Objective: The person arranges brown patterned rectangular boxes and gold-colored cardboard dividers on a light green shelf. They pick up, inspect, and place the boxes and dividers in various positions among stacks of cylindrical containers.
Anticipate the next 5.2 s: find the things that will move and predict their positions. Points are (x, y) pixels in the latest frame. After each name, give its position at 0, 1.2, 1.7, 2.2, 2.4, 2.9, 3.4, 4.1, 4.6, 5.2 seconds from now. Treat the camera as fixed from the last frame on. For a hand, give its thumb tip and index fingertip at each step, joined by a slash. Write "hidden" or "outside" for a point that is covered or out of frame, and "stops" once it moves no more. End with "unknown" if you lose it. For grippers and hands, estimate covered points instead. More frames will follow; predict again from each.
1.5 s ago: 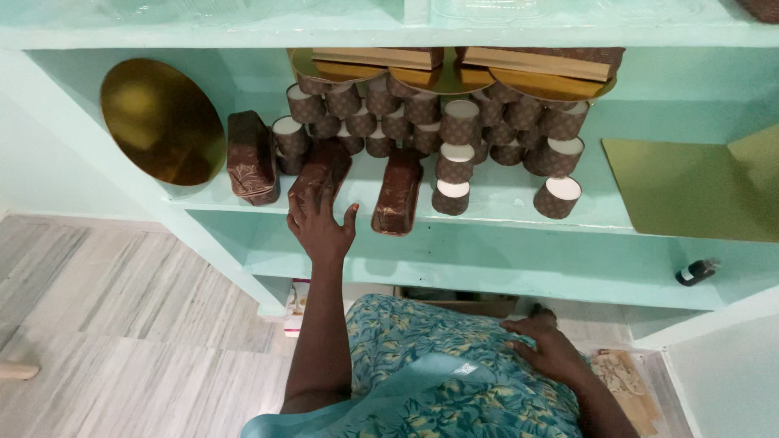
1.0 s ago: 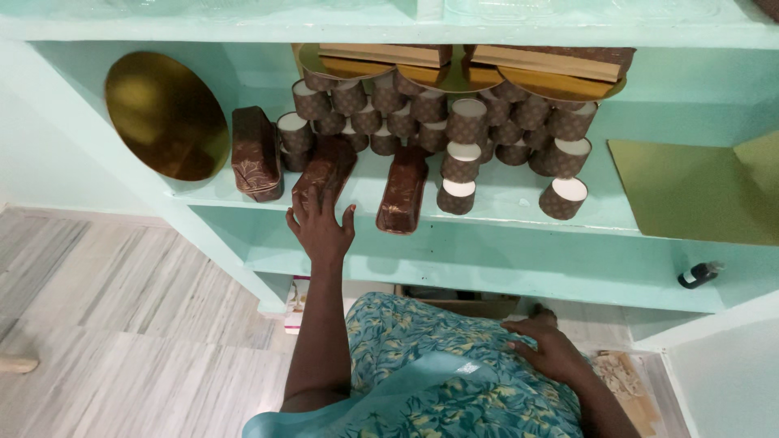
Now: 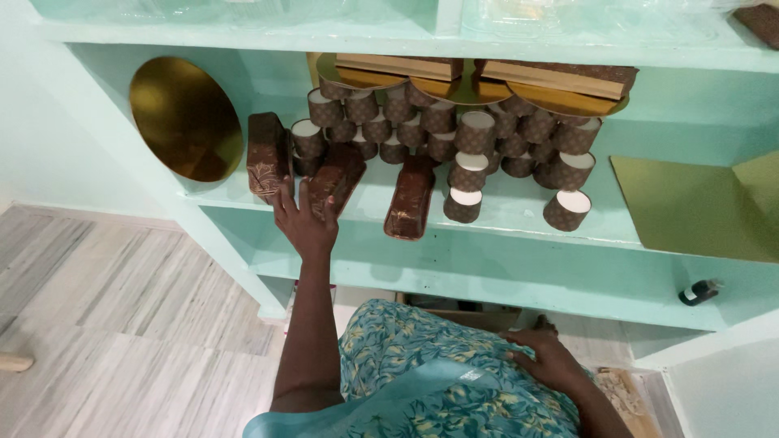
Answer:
brown patterned rectangular box: (267, 153) (272, 137) (259, 138) (340, 148) (351, 153) (362, 157) stops
left hand: (330, 198)/(304, 181) (291, 176)/(261, 152) (289, 180)/(262, 160) (319, 183)/(310, 152) (324, 174)/(326, 147) (324, 168)/(333, 142) (326, 169)/(339, 144) (324, 165)/(312, 142) (373, 199)/(368, 178) (373, 167)/(369, 125)

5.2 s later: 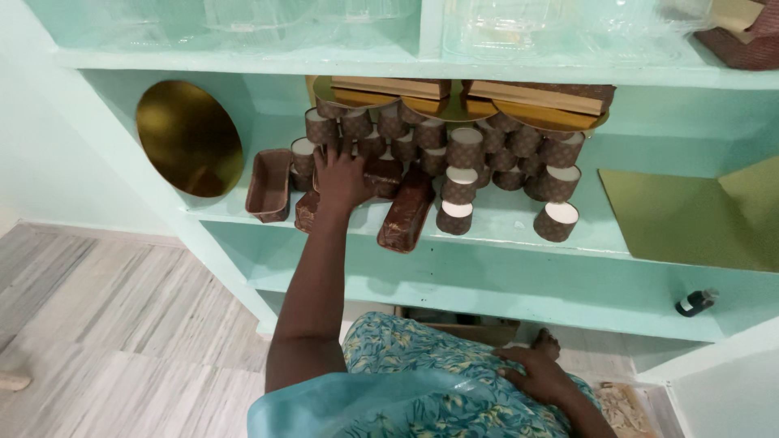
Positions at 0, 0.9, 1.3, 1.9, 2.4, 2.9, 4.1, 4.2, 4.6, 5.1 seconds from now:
brown patterned rectangular box: (359, 178) (509, 320) (522, 332) (554, 357) (522, 324) (610, 278) (629, 206) stops
left hand: (371, 183)/(366, 143) (503, 342)/(480, 281) (527, 371)/(492, 302) (527, 395)/(539, 359) (515, 366)/(515, 344) (483, 332)/(481, 304) (403, 236)/(389, 220) (398, 234)/(379, 217) (298, 223)/(281, 202) (265, 220)/(254, 201)
right hand: (501, 372)/(495, 354) (509, 372)/(529, 315) (516, 397)/(527, 350) (573, 374)/(552, 361) (531, 393)/(565, 320) (590, 324)/(643, 287) (630, 234)/(658, 223) stops

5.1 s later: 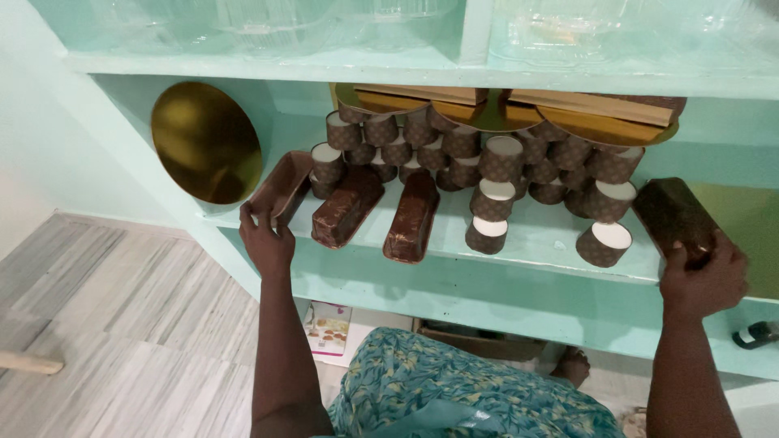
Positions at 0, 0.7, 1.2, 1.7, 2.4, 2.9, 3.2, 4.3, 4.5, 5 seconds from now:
brown patterned rectangular box: (677, 221) (678, 222) (675, 222) (674, 222) (672, 222) (673, 221) (674, 224) (566, 415) (534, 423) (439, 261)
left hand: (280, 224)/(268, 204) (345, 231)/(322, 212) (353, 234)/(335, 215) (359, 233)/(339, 215) (414, 258)/(402, 236) (428, 258)/(420, 234) (433, 266)/(420, 242) (521, 425)/(526, 369) outside/(524, 380) (427, 282)/(422, 234)
right hand: (679, 252)/(714, 240) (683, 255)/(715, 240) (677, 256)/(712, 243) (678, 253)/(710, 241) (676, 253)/(708, 243) (677, 251)/(710, 242) (675, 251)/(709, 243) (597, 420)/(593, 375) (556, 432)/(548, 384) (564, 370)/(561, 336)

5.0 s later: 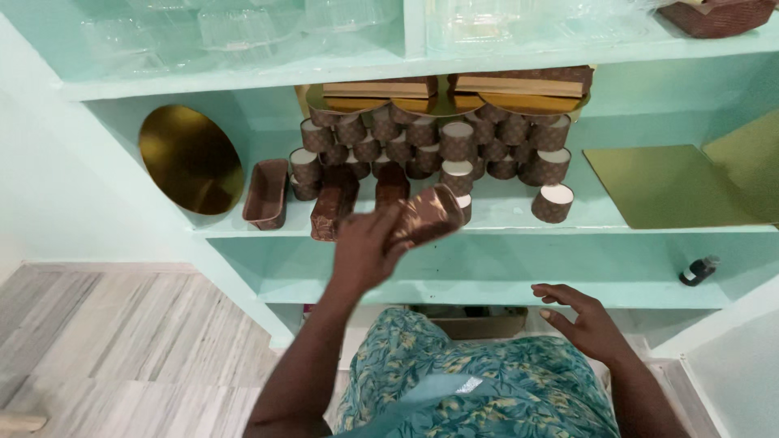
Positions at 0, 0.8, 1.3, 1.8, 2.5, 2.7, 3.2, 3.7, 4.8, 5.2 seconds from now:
brown patterned rectangular box: (416, 221) (361, 173) (361, 180) stops
square gold cardboard sheet: (667, 186) (667, 186) (667, 186) (683, 195) (666, 201) (673, 205) (719, 194) (690, 197) (604, 319) (595, 345)
left hand: (409, 248)/(399, 203) (358, 188)/(356, 149) (470, 289)/(474, 262) (492, 332)/(494, 316) (495, 343)/(500, 329) (494, 343)/(502, 326) (498, 346)/(503, 333) (503, 338)/(515, 308) (490, 325)/(494, 301) (490, 332)/(492, 321)
right hand: (539, 314)/(533, 286) (540, 338)/(530, 312) (642, 263)/(664, 244) (626, 244)/(653, 239) (645, 243)/(641, 246) (653, 249)/(651, 246) (696, 258)/(694, 255) (686, 302)/(685, 286) (611, 334)/(605, 320) (643, 349)/(597, 327)

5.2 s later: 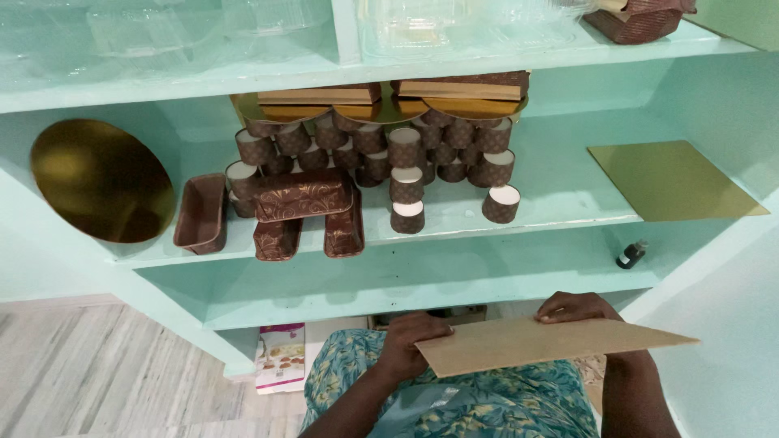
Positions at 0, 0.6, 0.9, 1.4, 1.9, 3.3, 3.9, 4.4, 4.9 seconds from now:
square gold cardboard sheet: (548, 343) (553, 350) (626, 285) (640, 189) (570, 148) (548, 134) (544, 137) (535, 144) (535, 144)
square gold cardboard sheet: (673, 180) (673, 180) (673, 180) (673, 180) (673, 180) (673, 180) (673, 180) (673, 180) (657, 181)
left hand: (449, 339)/(451, 327) (432, 330)/(440, 315) (428, 320)/(431, 307) (438, 325)/(440, 319) (426, 327)/(426, 322) (419, 330)/(420, 326) (419, 332)/(420, 328) (418, 334)/(420, 329) (426, 340)/(428, 333)
right hand: (590, 338)/(549, 321) (607, 329)/(571, 317) (630, 281)/(630, 272) (640, 239)/(644, 238) (576, 181)/(574, 182) (541, 176)/(539, 173) (535, 177)/(556, 160) (638, 190)/(694, 193) (661, 209)/(667, 216)

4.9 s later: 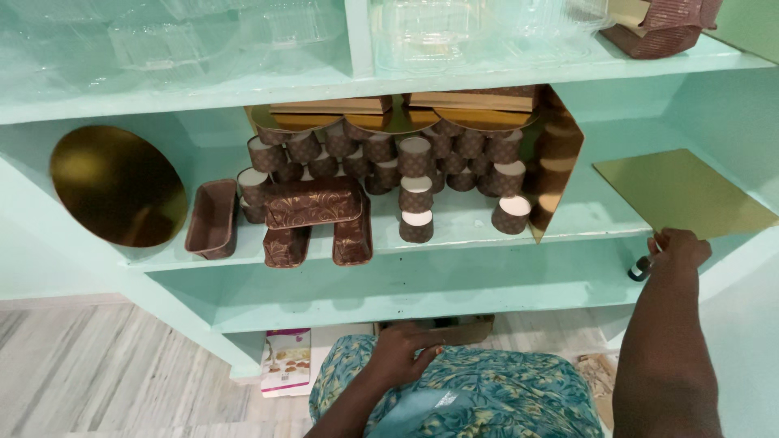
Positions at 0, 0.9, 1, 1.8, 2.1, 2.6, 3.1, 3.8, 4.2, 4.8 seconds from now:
brown patterned rectangular box: (213, 218) (213, 218) (213, 218) (216, 220) (184, 219) (416, 240) (484, 288) (540, 367) (530, 382) (628, 273)
square gold cardboard sheet: (683, 193) (617, 364) (628, 382) (644, 418) (662, 415) (690, 407) (714, 394) outside outside outside
left hand: (438, 350)/(440, 343) (327, 275)/(324, 264) (281, 261)/(267, 249) (227, 244)/(213, 242) (201, 261)/(187, 265) (391, 295)/(379, 286) (463, 326)/(455, 290) (465, 405)/(498, 405) (451, 403)/(481, 401) (455, 397)/(483, 393)
right hand: (677, 219)/(683, 226) (696, 318)/(696, 290) (698, 322)/(696, 295) (704, 319)/(693, 300) (709, 319)/(694, 304) (732, 321)/(708, 313) (712, 343)/(703, 327) (629, 360)/(605, 290) (601, 399)/(564, 371) (656, 315)/(652, 292)

